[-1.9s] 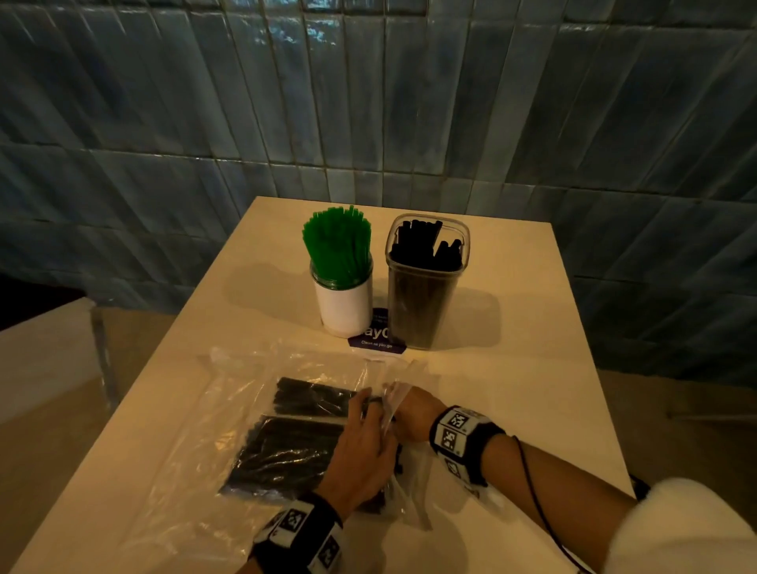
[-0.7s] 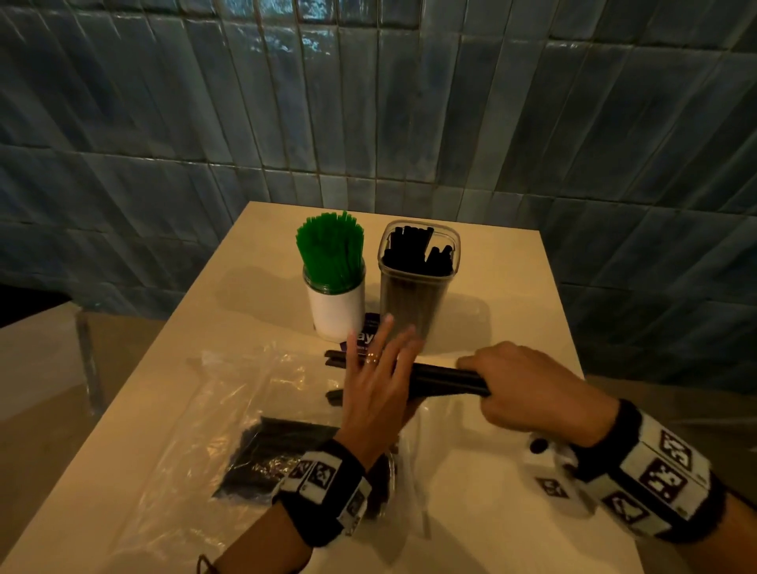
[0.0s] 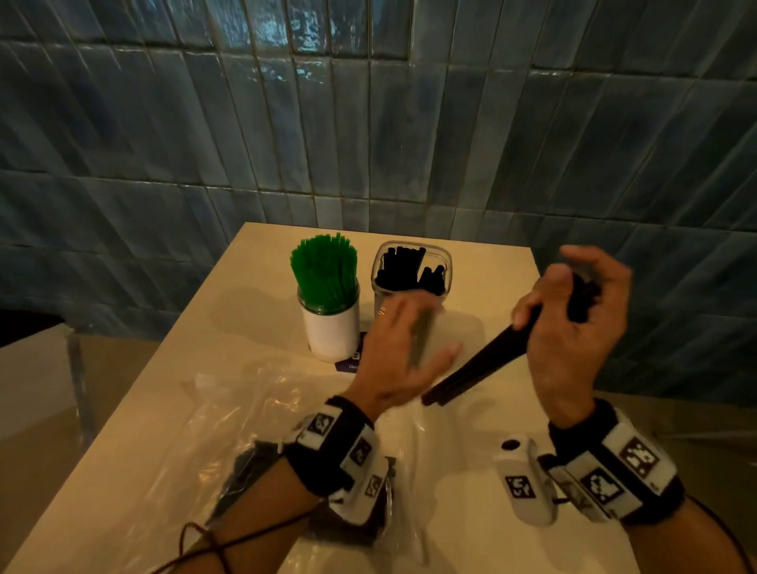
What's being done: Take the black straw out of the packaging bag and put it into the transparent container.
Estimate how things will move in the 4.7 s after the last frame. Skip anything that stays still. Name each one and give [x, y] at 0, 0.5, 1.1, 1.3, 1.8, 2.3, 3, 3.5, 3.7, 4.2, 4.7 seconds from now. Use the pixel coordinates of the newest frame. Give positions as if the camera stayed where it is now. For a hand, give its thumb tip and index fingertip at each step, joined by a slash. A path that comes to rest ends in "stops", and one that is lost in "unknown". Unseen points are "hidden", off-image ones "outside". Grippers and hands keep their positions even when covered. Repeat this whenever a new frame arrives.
transparent plastic container: [412, 296] [415, 305] [406, 353] [407, 352] [408, 339] [407, 331] [409, 331] [406, 310] stops
bunch of black straws: [509, 344] [569, 312] [541, 284] [496, 294] [386, 342] hidden hidden hidden hidden hidden hidden
left hand: [461, 340]/[442, 305] [453, 300]/[388, 251] [451, 398]/[399, 338] [453, 396]/[402, 345] [447, 383]/[374, 318] [428, 355]/[360, 307] [444, 370]/[367, 305] [417, 369]/[362, 323] [428, 462]/[386, 433] [404, 463]/[397, 454] [397, 458]/[398, 448]
right hand: [558, 265]/[564, 253] [654, 216]/[637, 214] [668, 175]/[648, 186] [581, 198]/[567, 198] [373, 329]/[366, 318] [395, 351]/[392, 305] [402, 330]/[396, 306] [388, 304]/[405, 257] [389, 293]/[405, 252] [420, 426]/[414, 418] [377, 471]/[374, 455]

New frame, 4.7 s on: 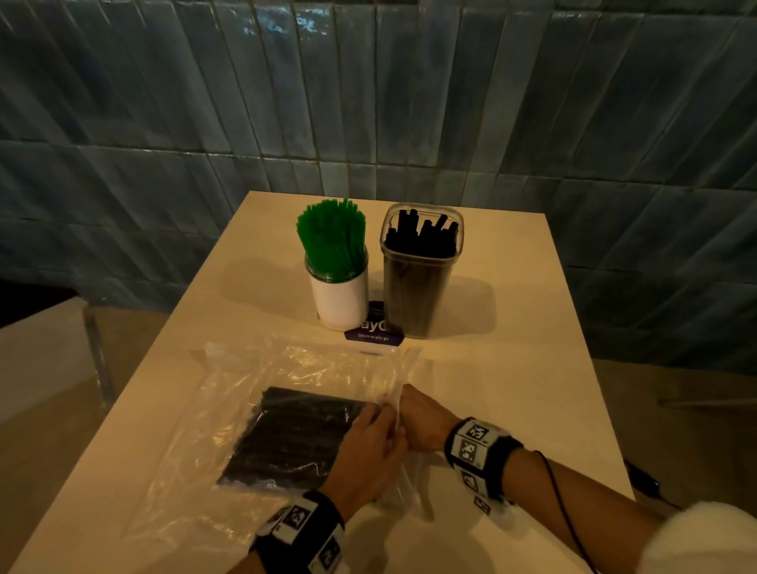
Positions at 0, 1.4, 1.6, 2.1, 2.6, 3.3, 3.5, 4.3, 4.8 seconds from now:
bunch of black straws: hidden [497, 401] [524, 374] [450, 371] [456, 344] [542, 307] [525, 328] [514, 312] [512, 321]
left hand: [408, 422]/[409, 412] [418, 430]/[387, 388] [436, 433]/[382, 370] [444, 394]/[436, 381] [482, 383]/[471, 354] [516, 398]/[492, 310] [498, 398]/[485, 343] [390, 331]/[447, 352] [433, 329]/[480, 348]
right hand: [388, 434]/[384, 420] [552, 418]/[546, 417] [580, 399]/[579, 400] [460, 389]/[445, 336] [446, 303]/[453, 286] [622, 206]/[628, 208] [594, 229]/[597, 231] [571, 228]/[627, 209] [514, 253]/[556, 216]

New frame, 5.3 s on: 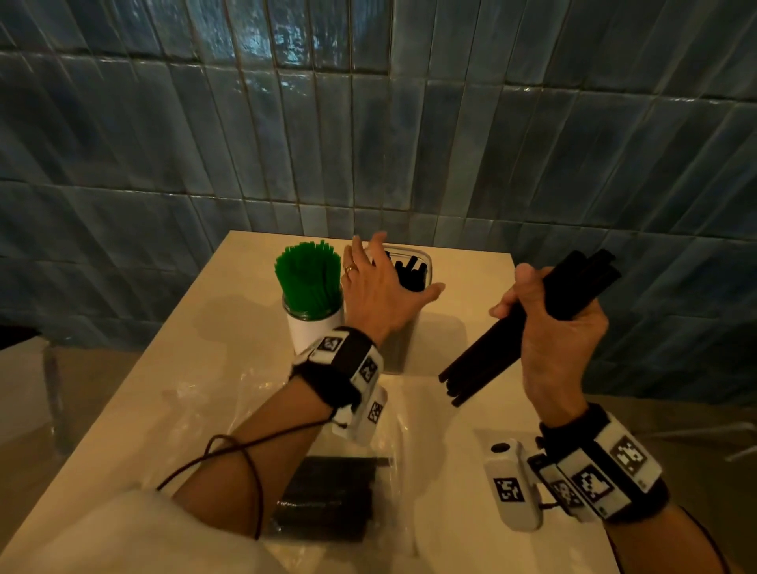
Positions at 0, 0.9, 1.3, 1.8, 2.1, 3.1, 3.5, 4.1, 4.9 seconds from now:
transparent plastic container: [395, 308] [392, 369] [389, 356] [384, 347] [388, 338] [388, 324] [388, 305] stops
bunch of black straws: [526, 328] [474, 281] [415, 273] [398, 320] hidden hidden hidden hidden hidden
left hand: [439, 283]/[382, 232] [435, 410]/[382, 351] [430, 390]/[379, 346] [428, 381]/[358, 325] [415, 365]/[347, 318] [415, 351]/[347, 299] [406, 324]/[355, 271] outside/[393, 521] [367, 522]/[395, 491]
right hand: [524, 272]/[531, 272] [464, 219]/[472, 225] [381, 235]/[383, 241] [371, 302]/[387, 266] [371, 351]/[359, 311] [366, 338]/[360, 297] [371, 309]/[374, 267] [418, 430]/[401, 428] [358, 474]/[346, 455]

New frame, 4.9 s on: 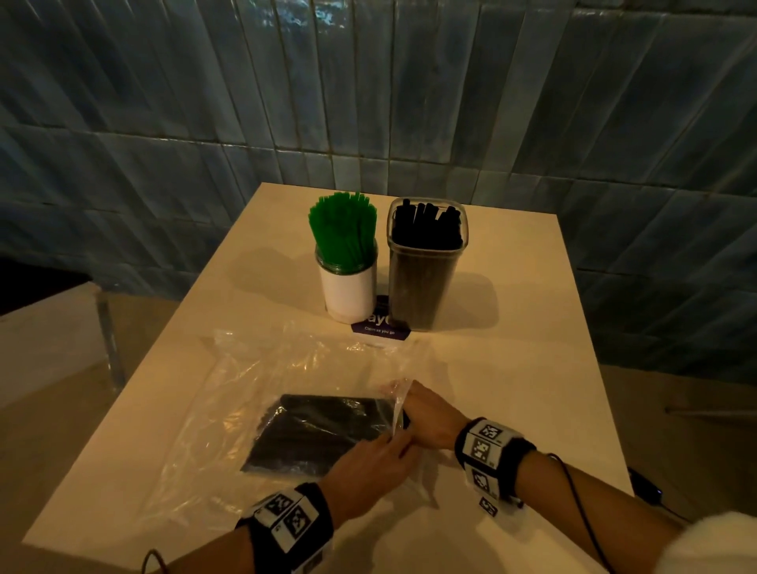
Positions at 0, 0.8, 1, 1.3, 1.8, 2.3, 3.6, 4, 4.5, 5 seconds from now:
bunch of black straws: hidden [366, 391] [416, 398] [533, 375] [435, 345] [496, 300] [493, 159] [480, 157] [430, 208] hidden
left hand: [394, 469]/[422, 444] [408, 467]/[424, 443] [414, 470]/[431, 439] [442, 463]/[445, 410] [453, 351]/[444, 339] [492, 343]/[489, 310] [472, 289]/[442, 245] [472, 285]/[443, 242] [472, 281]/[441, 237] [463, 257]/[427, 213]
right hand: [386, 425]/[375, 407] [410, 416]/[413, 407] [459, 421]/[456, 419] [579, 391]/[571, 390] [455, 374]/[455, 325] [508, 253]/[514, 234] [555, 81]/[561, 79] [510, 77]/[520, 66] [423, 182]/[407, 162] [425, 203]/[417, 165]

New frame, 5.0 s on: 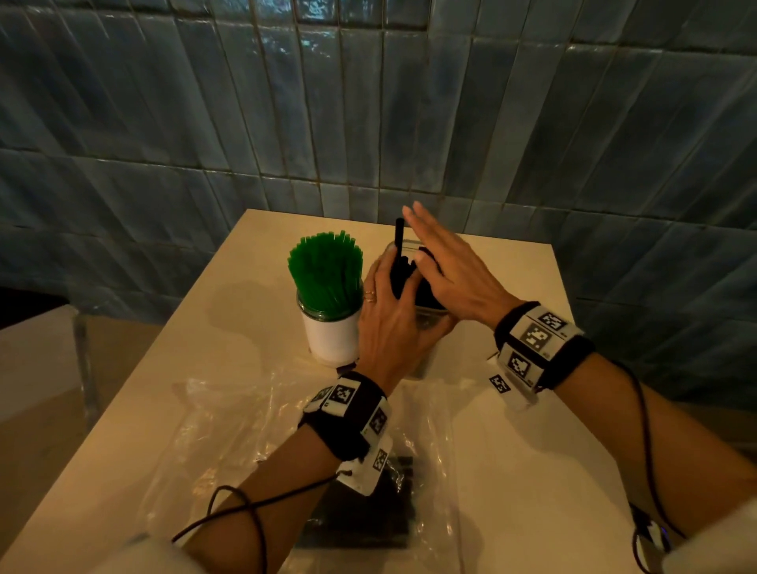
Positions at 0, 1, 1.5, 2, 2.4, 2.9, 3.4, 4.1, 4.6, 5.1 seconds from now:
bunch of black straws: hidden hidden hidden hidden [334, 473] [444, 466] [462, 442] [462, 426] [457, 351] [453, 277]
left hand: [457, 309]/[418, 258] [409, 503]/[402, 455] [350, 555]/[382, 502] outside/[364, 572] [365, 533]/[374, 514] [363, 560]/[357, 507] [415, 505]/[389, 415] [474, 444]/[472, 413] unknown
right hand: [415, 250]/[406, 209] [479, 429]/[467, 411] [397, 490]/[395, 467] [384, 510]/[385, 482] [382, 490]/[388, 473] [487, 490]/[500, 485] [507, 483]/[522, 465] [452, 406]/[453, 373] unknown

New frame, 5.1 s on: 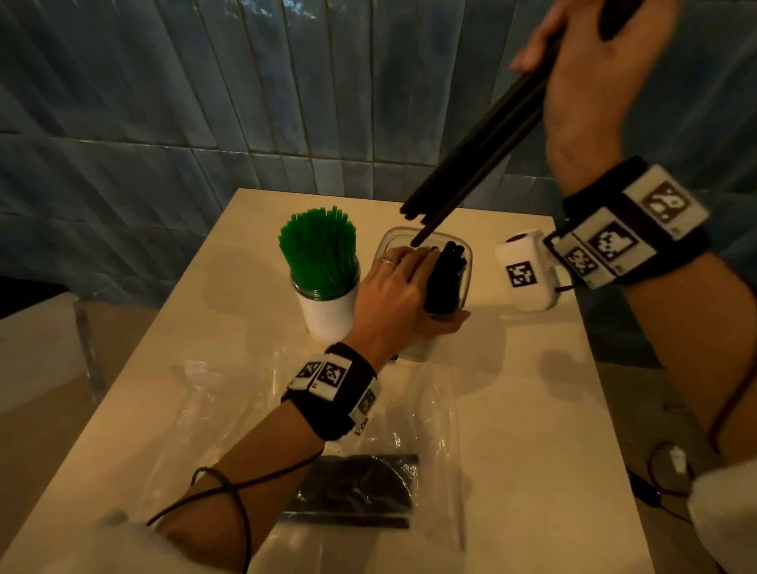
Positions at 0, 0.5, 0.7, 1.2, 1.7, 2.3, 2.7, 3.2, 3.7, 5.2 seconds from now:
bunch of black straws: [446, 248] [439, 169] [410, 227] [412, 223] [417, 229] hidden hidden hidden hidden hidden

